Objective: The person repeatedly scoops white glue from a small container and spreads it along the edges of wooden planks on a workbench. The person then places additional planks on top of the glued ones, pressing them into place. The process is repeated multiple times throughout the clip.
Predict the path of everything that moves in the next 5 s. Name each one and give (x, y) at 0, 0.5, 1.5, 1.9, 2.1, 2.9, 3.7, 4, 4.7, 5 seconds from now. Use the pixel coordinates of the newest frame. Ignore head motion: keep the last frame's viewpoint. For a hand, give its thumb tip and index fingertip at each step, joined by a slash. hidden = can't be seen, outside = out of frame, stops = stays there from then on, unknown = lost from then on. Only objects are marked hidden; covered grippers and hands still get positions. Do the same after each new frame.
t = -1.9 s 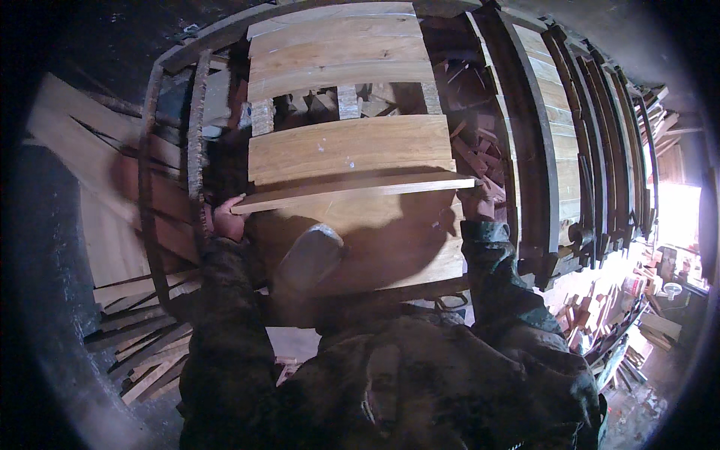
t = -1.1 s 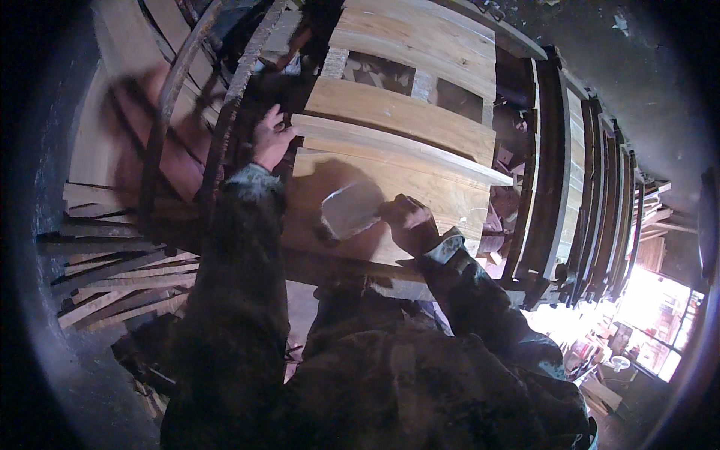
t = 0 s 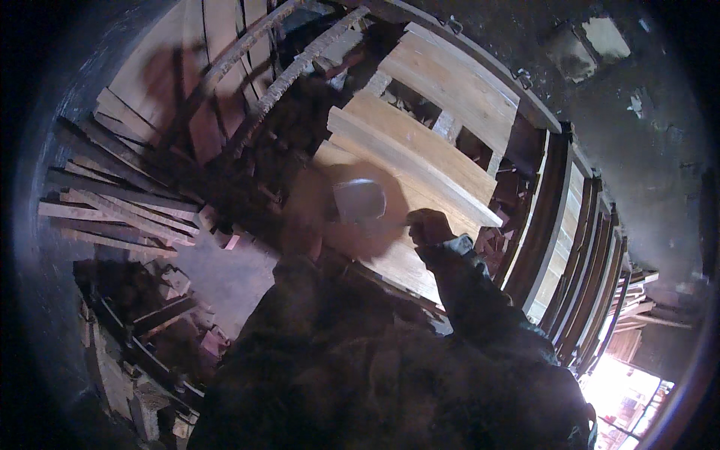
small plastic glue container: (357, 201) (359, 203) (355, 205) (348, 204) (345, 202) (331, 200) (340, 203) (348, 205) (359, 205) (358, 207)
glue brush: (388, 218) (396, 141) (398, 137) (437, 167) (459, 185) (493, 216) (466, 191) (434, 167) (338, 100) (389, 140)
left hand: (313, 229)/(309, 218) (315, 228)/(308, 220) (315, 229)/(308, 225) (304, 227)/(300, 219) (302, 223)/(300, 217) (283, 224)/(283, 215) (292, 225)/(292, 221) (301, 229)/(296, 222) (319, 226)/(314, 222) (317, 237)/(311, 229)
right hand: (414, 223)/(408, 221) (443, 139)/(433, 140) (419, 138)/(417, 134) (456, 172)/(456, 165) (482, 190)/(480, 182) (509, 232)/(514, 223) (486, 197)/(487, 193) (448, 164)/(448, 161) (362, 93)/(362, 94) (414, 140)/(412, 141)

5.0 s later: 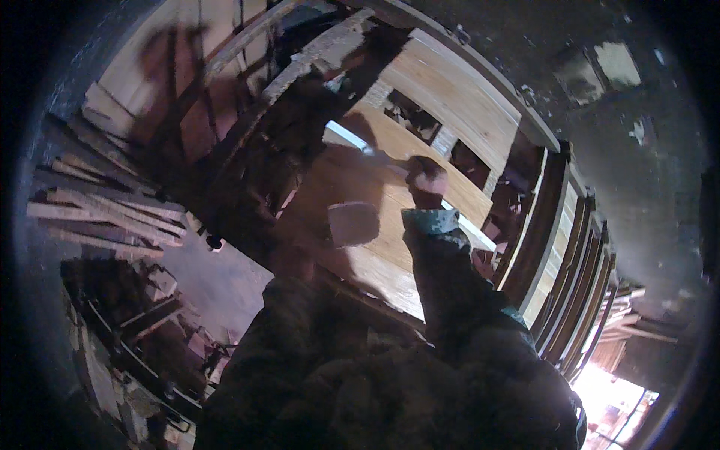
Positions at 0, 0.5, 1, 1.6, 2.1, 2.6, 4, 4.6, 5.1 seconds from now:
small plastic glue container: (351, 225) (339, 220) (335, 216) (336, 218) (339, 220) (344, 224) (337, 219) (344, 222) (345, 226)
glue brush: (387, 159) (482, 248) (480, 235) (449, 215) (466, 228) (363, 145) (457, 221) (443, 210) (463, 264)
left hand: (308, 251)/(302, 242) (289, 236)/(283, 226) (279, 229)/(273, 220) (276, 228)/(270, 220) (279, 235)/(273, 227) (295, 249)/(288, 241) (279, 229)/(274, 215) (292, 238)/(289, 220) (266, 196)/(260, 178)
right hand: (414, 160)/(411, 160) (502, 260)/(501, 257) (494, 255)/(498, 247) (462, 248)/(466, 238) (473, 252)/(477, 242) (377, 168)/(374, 154) (460, 256)/(469, 248) (458, 241)/(449, 232) (468, 284)/(461, 282)

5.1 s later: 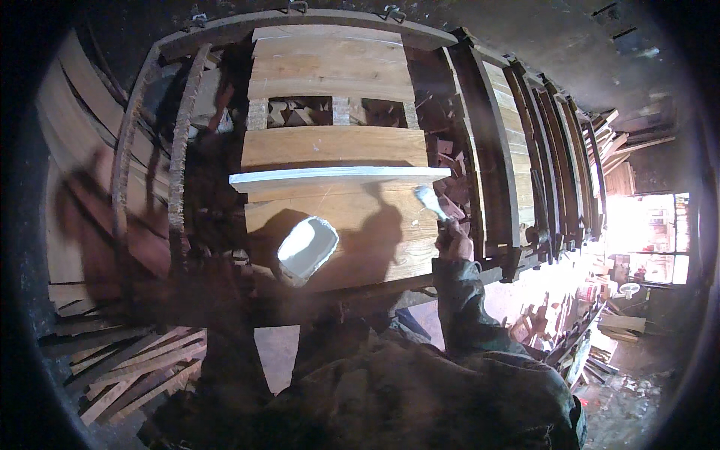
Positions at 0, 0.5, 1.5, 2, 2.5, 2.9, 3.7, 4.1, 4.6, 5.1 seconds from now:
glue brush: (432, 204) (328, 245) stops
pale wooden plank: (340, 175) (340, 180) (334, 116) (335, 118) (334, 114) (329, 110) stops
golden-brown wooden plank: (335, 146) (335, 146) (335, 146) (335, 146) (335, 146) (341, 150) (339, 173) (339, 192) (338, 187) (342, 183)
left hand: (233, 266)/(219, 255) (238, 207)/(226, 193) (234, 123)/(233, 122) (237, 128)/(224, 127) (229, 141)/(219, 133) (240, 144)/(224, 137) (233, 191)/(228, 171) (238, 216)/(231, 204) (239, 212)/(235, 196) (241, 196)/(238, 170)
right hand: (448, 219)/(440, 220) (374, 244)/(373, 228) (410, 126)/(414, 125) (405, 130)/(414, 117) (411, 118)/(408, 119) (427, 131)/(426, 130) (443, 182)/(444, 176) (442, 201)/(435, 196) (447, 194)/(443, 191) (459, 174)/(457, 171)

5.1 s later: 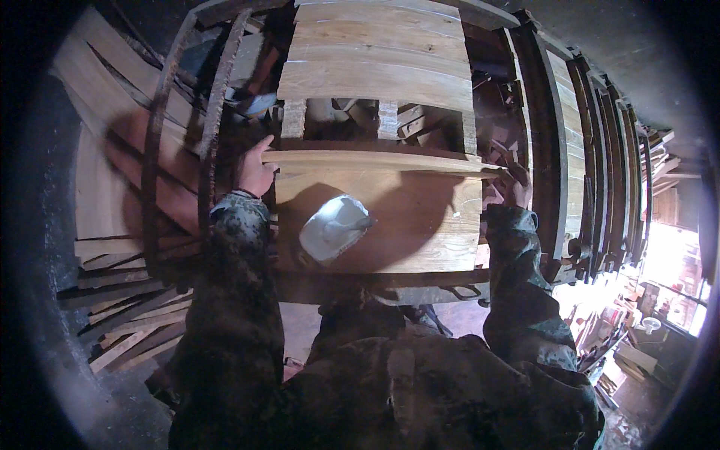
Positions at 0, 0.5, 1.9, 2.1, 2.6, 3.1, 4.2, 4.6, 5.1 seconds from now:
small plastic glue container: (335, 229) (335, 229) (313, 220) (300, 219) (263, 212) (290, 234) (300, 239) (295, 241) (294, 241)
glue brush: (358, 226) (358, 226) (357, 204) (352, 186) (313, 139) (310, 146) (452, 161) (484, 167) (527, 177)
left hand: (273, 165)/(272, 138) (271, 223)/(263, 199) (309, 248)/(283, 212) (301, 247)/(267, 209) (268, 242)/(235, 213) (298, 257)/(267, 228) (292, 271)/(281, 261) (293, 275)/(281, 262) (291, 267)/(278, 253)
right hand: (510, 169)/(509, 165) (392, 232)/(387, 216) (392, 191)/(386, 202) (394, 173)/(388, 184) (354, 135)/(353, 138) (338, 136)/(336, 137) (480, 168)/(480, 166) (512, 183)/(511, 177) (541, 195)/(541, 189)

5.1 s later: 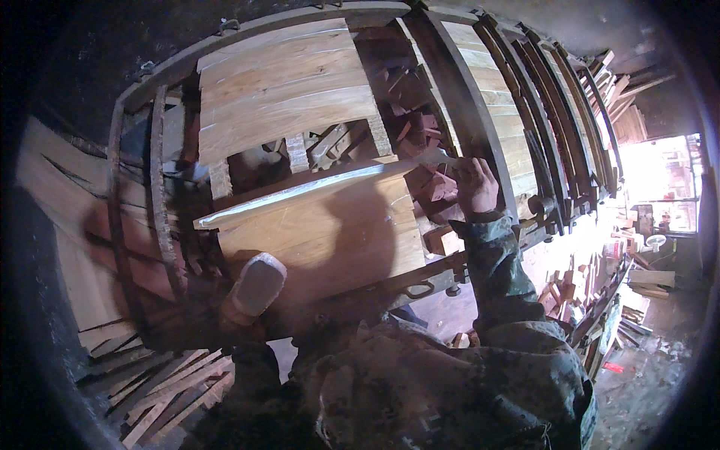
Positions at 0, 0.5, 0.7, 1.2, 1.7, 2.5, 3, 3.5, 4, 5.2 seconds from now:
glue brush: (439, 159) (324, 186) (251, 210) (193, 228) (327, 188) (359, 172) (339, 178) (204, 222) (420, 166) hidden
left hand: (260, 310)/(246, 301) (268, 307)/(254, 297) (273, 306)/(259, 295) (278, 275)/(269, 262) (266, 300)/(255, 289) (262, 291)/(250, 280) (264, 291)/(250, 278) (270, 283)/(255, 267) (257, 300)/(242, 287) (213, 232)/(213, 226)
right hand: (460, 170)/(457, 165) (346, 197)/(338, 191) (281, 218)/(268, 212) (221, 237)/(206, 228) (363, 195)/(361, 190) (389, 187)/(383, 178) (367, 196)/(365, 188) (230, 238)/(217, 221) (442, 183)/(443, 175) (412, 176)/(418, 159)

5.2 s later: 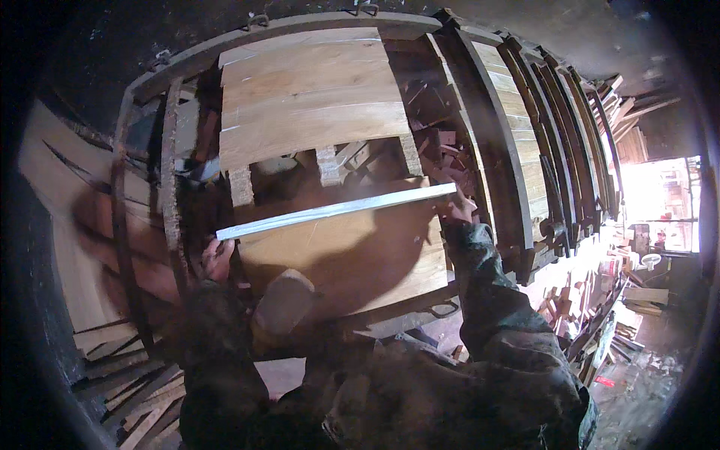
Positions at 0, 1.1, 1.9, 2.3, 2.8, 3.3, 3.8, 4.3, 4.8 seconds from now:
golden-brown wooden plank: (336, 210) (323, 182) stops
left hand: (231, 242)/(231, 235) (226, 202)/(215, 198) (223, 220)/(220, 212) (217, 219)/(212, 213) (219, 215)/(218, 212) (217, 212)/(217, 214) (223, 208)/(212, 203) (219, 190)/(201, 182) (215, 195)/(199, 184)
right hand: (438, 197)/(444, 180) (400, 164)/(413, 151) (413, 165)/(419, 163) (416, 198)/(424, 187) (408, 191)/(415, 181) (403, 195)/(412, 180) (406, 195)/(414, 173) (405, 203)/(412, 175) (407, 203)/(414, 174)

